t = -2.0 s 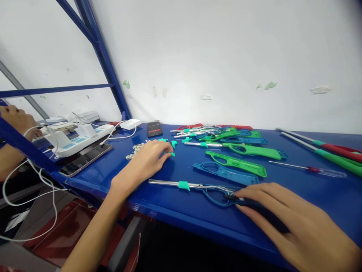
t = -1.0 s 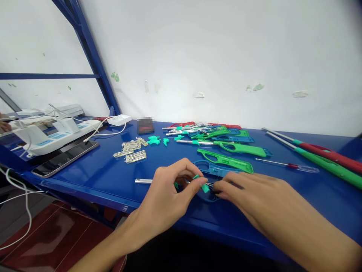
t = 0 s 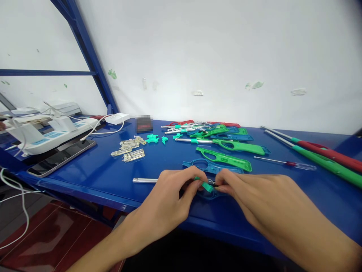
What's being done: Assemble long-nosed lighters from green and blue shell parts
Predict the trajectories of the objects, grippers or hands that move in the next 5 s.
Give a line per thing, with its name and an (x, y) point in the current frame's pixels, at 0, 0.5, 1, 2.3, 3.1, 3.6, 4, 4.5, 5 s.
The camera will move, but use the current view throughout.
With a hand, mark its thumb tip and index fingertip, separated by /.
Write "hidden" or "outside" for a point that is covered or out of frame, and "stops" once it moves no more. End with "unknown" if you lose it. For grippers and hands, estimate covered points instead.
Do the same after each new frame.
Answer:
teal plastic trigger: (206, 186) (206, 186) (208, 183) (200, 174) (202, 178) (207, 183) (208, 183) (208, 186) (209, 188)
left hand: (199, 180)/(208, 187) (205, 187)/(209, 188) (207, 180)/(207, 186) (196, 179)/(205, 161) (203, 181)/(202, 172) (211, 188)/(208, 178) (207, 187)/(208, 180) (207, 187)/(210, 184) (205, 187)/(214, 185)
right hand: (237, 186)/(226, 191) (239, 185)/(225, 187) (230, 182)/(223, 186) (220, 185)/(210, 181) (219, 185)/(215, 182) (220, 186)/(214, 184) (221, 186)/(213, 184) (223, 187)/(221, 193) (233, 184)/(224, 198)

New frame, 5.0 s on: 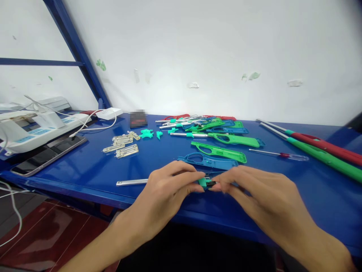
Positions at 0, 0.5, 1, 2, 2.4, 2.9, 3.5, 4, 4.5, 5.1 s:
blue lighter shell with metal nozzle: (201, 189) (200, 189) (201, 190) (202, 196) (203, 198) (203, 200) (201, 203) (200, 204) (198, 204) (198, 202)
teal plastic trigger: (203, 182) (202, 179) (201, 178) (203, 183) (204, 186) (205, 190) (204, 196) stops
black piezo igniter: (211, 184) (211, 179) (211, 177) (211, 183) (211, 188) (212, 188) (210, 194) (212, 199) stops
left hand: (199, 181)/(208, 179) (196, 179)/(206, 175) (197, 178)/(205, 175) (182, 178)/(206, 181) (184, 180)/(206, 184) (194, 187)/(208, 186) (182, 188)/(209, 192) (198, 192)/(204, 192) (180, 193)/(203, 196) (189, 203)/(201, 196)
right hand: (227, 177)/(218, 191) (218, 176)/(210, 181) (220, 175)/(215, 177) (226, 179)/(215, 188) (226, 183)/(216, 194) (222, 187)/(215, 193) (222, 194)/(210, 199) (224, 197)/(211, 207) (228, 197)/(210, 208) (231, 195)/(211, 205)

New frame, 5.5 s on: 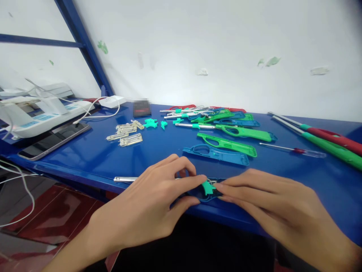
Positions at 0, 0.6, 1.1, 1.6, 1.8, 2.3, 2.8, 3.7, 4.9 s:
blue lighter shell with metal nozzle: (204, 193) (204, 193) (203, 193) (204, 193) (204, 193) (203, 192) (197, 188) stops
left hand: (196, 193)/(209, 187) (195, 192)/(208, 187) (195, 192)/(210, 186) (194, 193)/(209, 186) (193, 193)/(210, 186) (193, 193)/(208, 187) (189, 190)/(196, 182) (184, 181)/(186, 188) (182, 173)/(189, 185)
right hand: (239, 190)/(217, 196) (238, 189)/(218, 195) (239, 190)/(219, 197) (241, 191)/(216, 198) (239, 191)/(215, 198) (223, 193)/(211, 186) (213, 189)/(200, 180) (216, 191)/(197, 185) (219, 190)/(201, 184)

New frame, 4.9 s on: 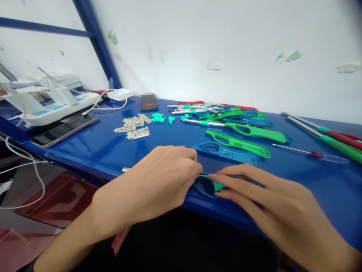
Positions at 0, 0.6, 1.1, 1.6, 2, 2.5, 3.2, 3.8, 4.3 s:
blue lighter shell with metal nozzle: (206, 185) (206, 186) (206, 185) (206, 186) (207, 186) (206, 187) (209, 188) (214, 191) (214, 191)
left hand: (190, 169)/(197, 181) (189, 170)/(194, 184) (190, 170)/(194, 186) (190, 170)/(193, 186) (190, 170)/(194, 186) (198, 189)/(201, 189) (210, 191)/(216, 181) (196, 177)/(219, 182) (192, 177)/(219, 186)
right hand: (229, 189)/(211, 182) (233, 190)/(214, 183) (231, 189)/(215, 184) (232, 190)/(213, 185) (239, 188)/(209, 187) (237, 188)/(207, 190) (230, 189)/(207, 180) (239, 187)/(231, 188) (240, 188)/(230, 192)

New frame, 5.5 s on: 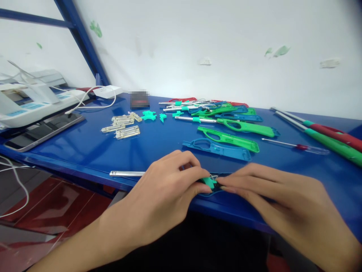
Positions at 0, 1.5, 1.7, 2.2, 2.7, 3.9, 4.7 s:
teal plastic trigger: (210, 182) (209, 184) (208, 184) (207, 184) (201, 183) stops
left hand: (208, 179)/(210, 182) (205, 184)/(216, 184) (202, 184)/(214, 181) (202, 183)/(213, 183) (198, 186)/(212, 183) (207, 189)/(217, 190) (196, 183)/(213, 187)
right hand: (235, 182)/(219, 189) (226, 182)/(224, 190) (225, 182)/(228, 192) (240, 188)/(223, 190) (249, 192)/(226, 191) (235, 188)/(222, 195) (229, 188)/(218, 191)

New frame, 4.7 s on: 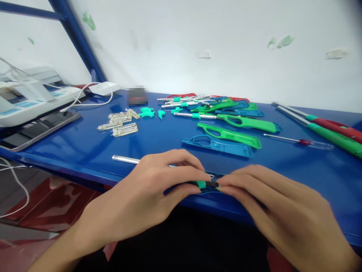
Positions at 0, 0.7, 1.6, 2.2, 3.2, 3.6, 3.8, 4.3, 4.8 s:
teal plastic trigger: (201, 184) (201, 179) (202, 176) (201, 177) stops
left hand: (196, 181)/(214, 185) (195, 177)/(200, 178) (195, 175)/(201, 174) (199, 181)/(204, 176) stops
right hand: (230, 185)/(219, 188) (235, 184)/(220, 188) (235, 185)/(221, 188) (234, 184)/(220, 188) (234, 185)/(219, 188) (232, 180)/(219, 191) (224, 181)/(222, 191) (213, 182)/(221, 188) (213, 184)/(223, 183)

